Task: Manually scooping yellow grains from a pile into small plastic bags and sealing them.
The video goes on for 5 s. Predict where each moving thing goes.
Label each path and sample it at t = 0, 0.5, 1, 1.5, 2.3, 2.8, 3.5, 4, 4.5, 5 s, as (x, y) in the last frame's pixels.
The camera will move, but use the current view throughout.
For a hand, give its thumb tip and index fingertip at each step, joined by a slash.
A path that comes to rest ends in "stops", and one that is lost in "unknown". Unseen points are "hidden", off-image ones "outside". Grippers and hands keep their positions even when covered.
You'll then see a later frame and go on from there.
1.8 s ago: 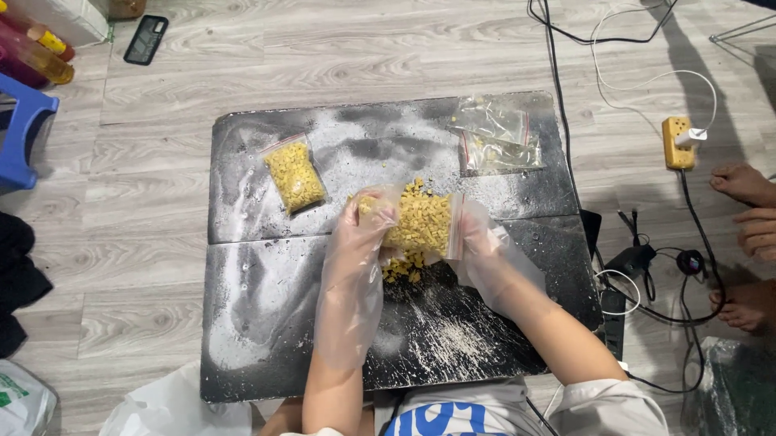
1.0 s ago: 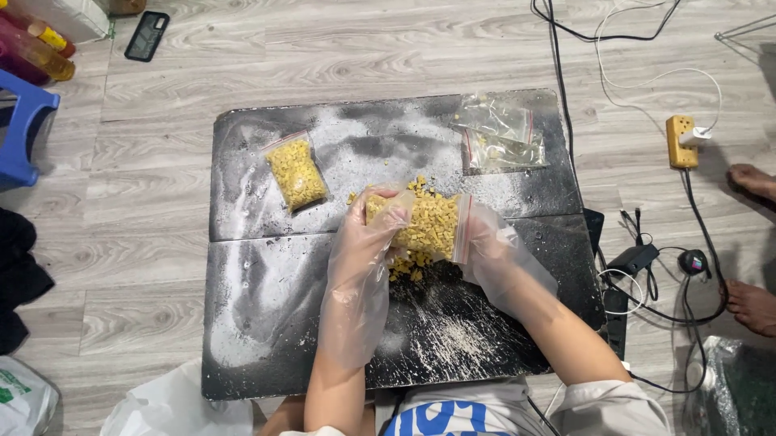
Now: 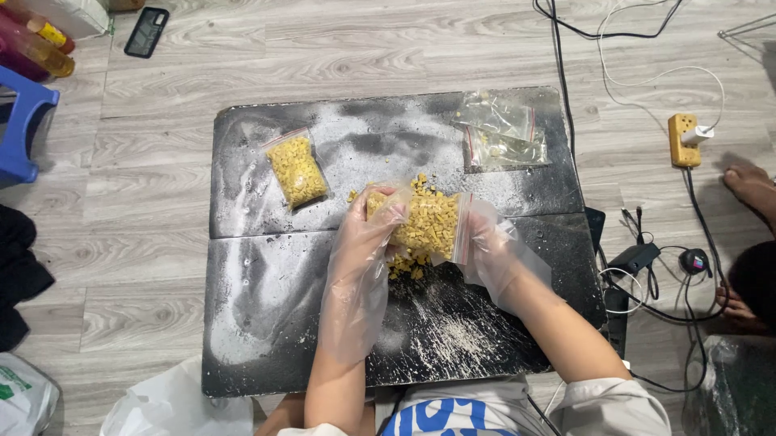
left hand: (412, 219)/(402, 198) (413, 212)/(399, 195) (413, 209)/(400, 194) (414, 216)/(404, 199) (423, 209)/(389, 178) (474, 248)/(424, 181) (468, 239)/(448, 183) (457, 240)/(437, 201) (460, 240)/(433, 200) (466, 245)/(440, 201)
right hand: (450, 221)/(445, 217) (451, 221)/(453, 222) (445, 203)/(445, 205) (458, 203)/(445, 205) (476, 209)/(479, 214) (462, 226)/(450, 228) (457, 236)/(451, 239) (461, 241)/(454, 225) (463, 222)/(457, 209) (453, 236)/(455, 211)

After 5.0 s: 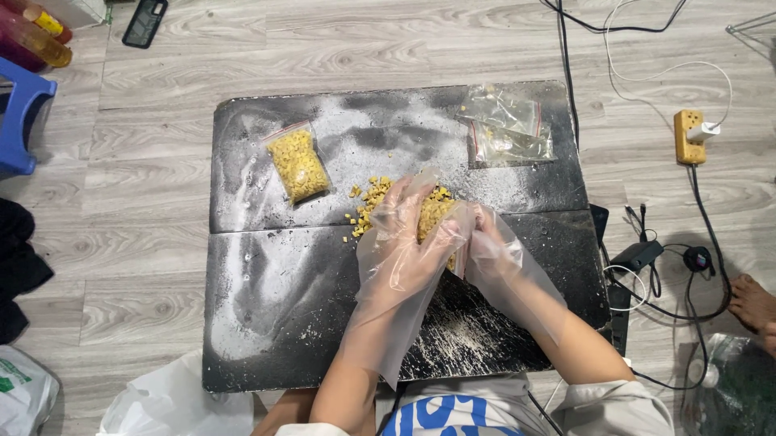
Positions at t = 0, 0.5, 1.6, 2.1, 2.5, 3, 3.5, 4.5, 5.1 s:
small zip bag of yellow grains: (436, 224) (437, 223) (436, 224) (429, 219) (428, 217) (430, 216) (442, 226) (488, 154) (382, 100)
left hand: (471, 242)/(444, 197) (460, 240)/(434, 196) (467, 235)/(439, 194) (455, 221)/(404, 177) (455, 217)/(399, 179) (453, 215)/(422, 200) (467, 220)/(446, 193) (439, 140)/(428, 143) (363, 85)/(365, 119)
right hand: (456, 231)/(458, 205) (443, 252)/(461, 201) (463, 251)/(464, 207) (444, 233)/(450, 200) (442, 235)/(443, 222) (459, 220)/(450, 223) (478, 230)/(459, 220) (518, 154)/(517, 141) (378, 87)/(372, 106)

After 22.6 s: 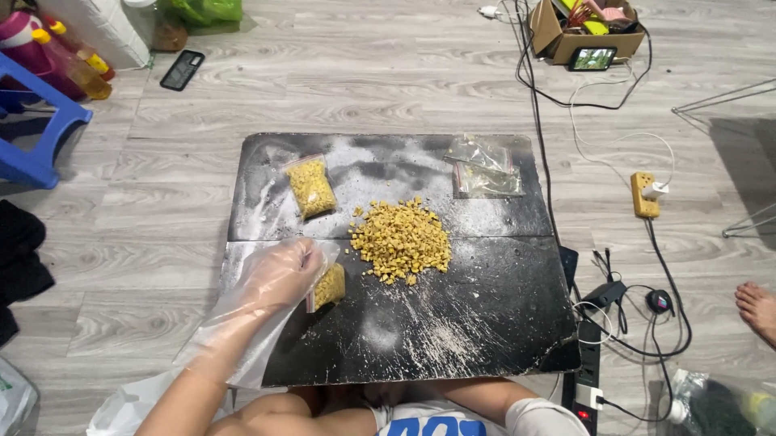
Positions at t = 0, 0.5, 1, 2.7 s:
small zip bag of yellow grains: (326, 286) (329, 280) (333, 279) (386, 315)
left hand: (320, 255)/(312, 275) (324, 243)/(316, 261) (331, 242)/(333, 255) (391, 287)/(390, 302)

